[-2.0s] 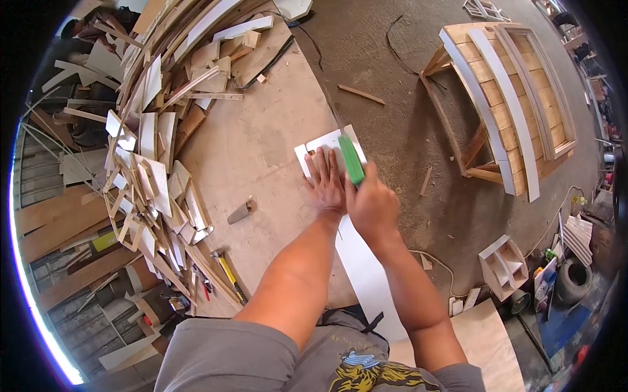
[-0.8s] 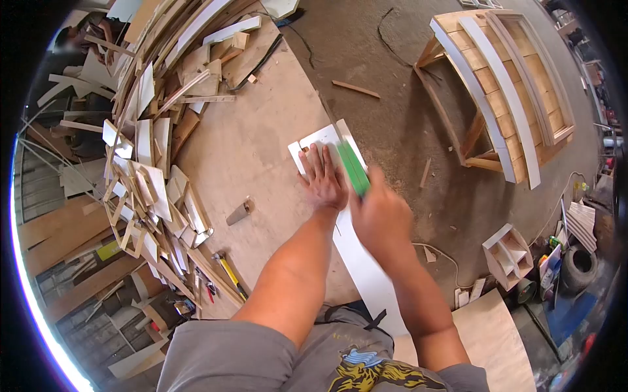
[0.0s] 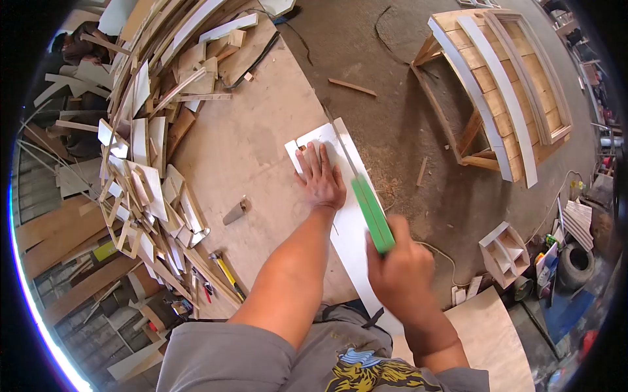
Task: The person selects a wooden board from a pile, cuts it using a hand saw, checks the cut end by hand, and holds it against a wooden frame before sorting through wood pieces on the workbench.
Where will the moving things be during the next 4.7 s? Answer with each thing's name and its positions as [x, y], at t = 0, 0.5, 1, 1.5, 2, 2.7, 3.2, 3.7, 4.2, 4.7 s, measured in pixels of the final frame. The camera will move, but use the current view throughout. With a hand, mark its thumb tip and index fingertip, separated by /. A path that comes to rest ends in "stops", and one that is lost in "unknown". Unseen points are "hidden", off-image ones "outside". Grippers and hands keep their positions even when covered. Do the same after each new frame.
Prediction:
hand saw with green handle: [357, 179] [340, 142] [339, 142] [357, 178] [336, 134] [341, 141] [339, 140] [354, 170] [341, 139] [351, 161]
right hand: [365, 230]/[383, 219] [350, 190]/[363, 180] [345, 181]/[361, 176] [366, 234]/[383, 217] [345, 175]/[360, 170] [346, 180]/[363, 176] [345, 180]/[363, 177] [360, 224]/[381, 214] [347, 179]/[363, 175] [357, 200]/[373, 199]

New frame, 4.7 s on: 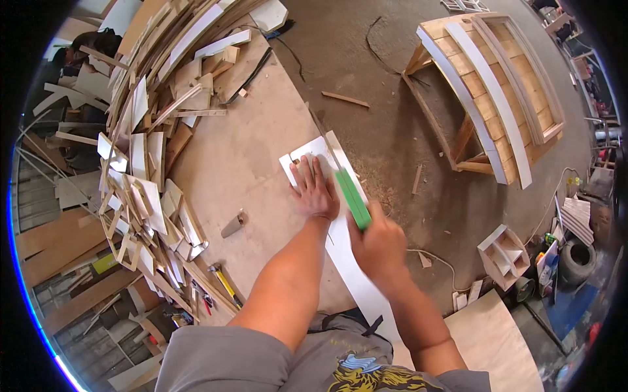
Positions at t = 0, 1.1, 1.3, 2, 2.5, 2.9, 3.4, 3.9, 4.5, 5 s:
hand saw with green handle: [341, 172] [336, 174] [344, 185] [332, 159] [345, 188] [346, 189] [333, 154] [343, 185] [332, 158] [341, 176]
right hand: [347, 210]/[364, 208] [349, 225]/[364, 196] [353, 242]/[366, 218] [339, 201]/[349, 182] [345, 237]/[361, 216] [350, 238]/[363, 221] [338, 193]/[349, 174] [348, 234]/[361, 217] [341, 204]/[354, 186] [348, 221]/[360, 204]

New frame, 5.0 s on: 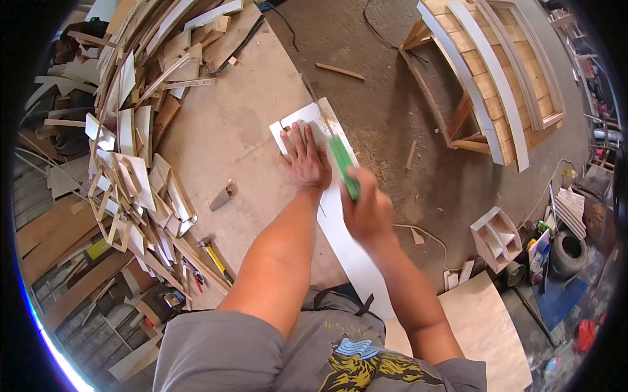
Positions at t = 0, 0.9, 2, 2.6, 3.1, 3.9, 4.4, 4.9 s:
hand saw with green handle: [335, 140] [339, 153] [331, 143] [325, 122] [337, 157] [337, 153] [316, 104] [325, 120]
right hand: [342, 189]/[355, 171] [346, 206]/[357, 189] [340, 194]/[351, 173] [332, 167]/[342, 147] [343, 204]/[352, 181] [346, 200]/[356, 181] [325, 142]/[334, 127] [332, 160]/[341, 137]

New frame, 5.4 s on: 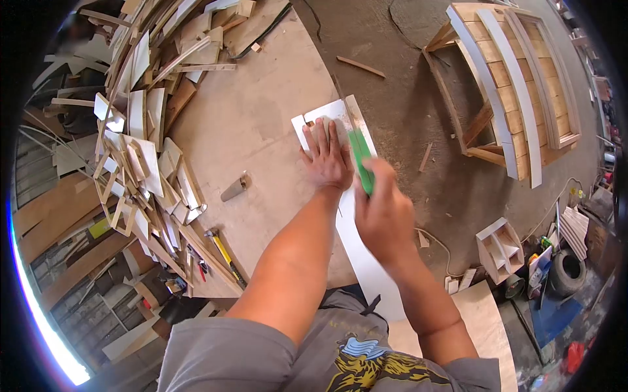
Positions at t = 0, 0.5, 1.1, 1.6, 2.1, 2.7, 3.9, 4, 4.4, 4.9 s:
hand saw with green handle: [354, 134] [352, 110] [369, 161] [352, 110] [360, 121] [358, 121] [346, 99] [351, 110] [398, 228] [371, 181]
right hand: [357, 174]/[369, 153] [355, 152]/[367, 134] [371, 212]/[385, 194] [357, 154]/[368, 139] [365, 170]/[376, 151] [363, 163]/[375, 147] [347, 128]/[356, 111] [354, 145]/[364, 127] [395, 275]/[416, 272] [373, 228]/[388, 211]

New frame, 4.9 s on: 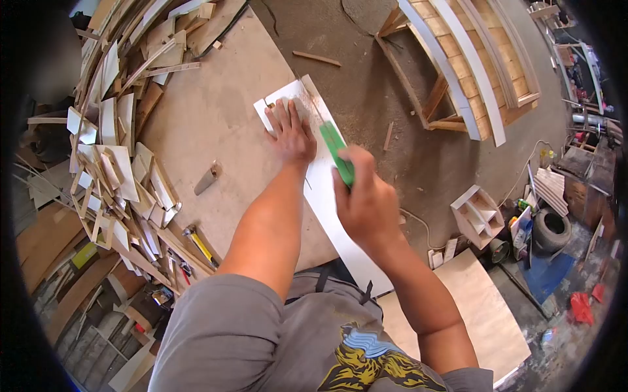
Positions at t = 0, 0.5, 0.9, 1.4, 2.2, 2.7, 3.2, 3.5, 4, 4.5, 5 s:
hand saw with green handle: [327, 125] [289, 80] [288, 84] [279, 89] [280, 80] [278, 79] [289, 74] [286, 78] [287, 81] [291, 89] [284, 81]
right hand: [336, 169]/[346, 149] [299, 110]/[310, 92] [303, 115]/[311, 94] [299, 116]/[304, 94] [294, 100]/[301, 78] [292, 98]/[299, 76] [308, 106]/[314, 84] [304, 98]/[310, 79] [308, 100]/[316, 79] [309, 114]/[320, 92] [299, 98]/[308, 80]

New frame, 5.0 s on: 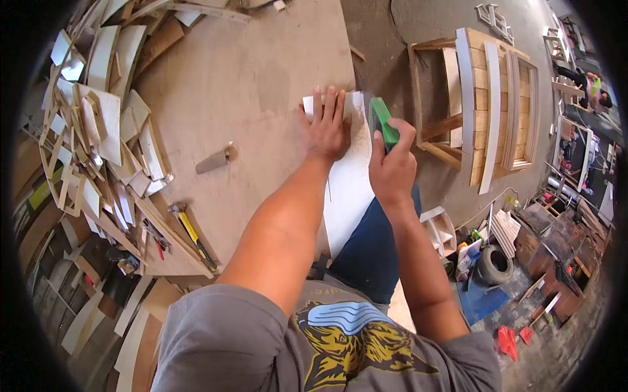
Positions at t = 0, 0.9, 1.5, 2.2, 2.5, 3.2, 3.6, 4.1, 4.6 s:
hand saw with green handle: [373, 110] [393, 155] [378, 117] [376, 114] [373, 107] [370, 106] [380, 123] [388, 149] [372, 110]
right hand: [383, 137]/[399, 125] [406, 186]/[425, 172] [389, 143]/[407, 132] [386, 139]/[404, 127] [382, 128]/[399, 116] [383, 129]/[397, 119] [392, 149]/[409, 136] [398, 183]/[417, 170] [379, 134]/[394, 120]

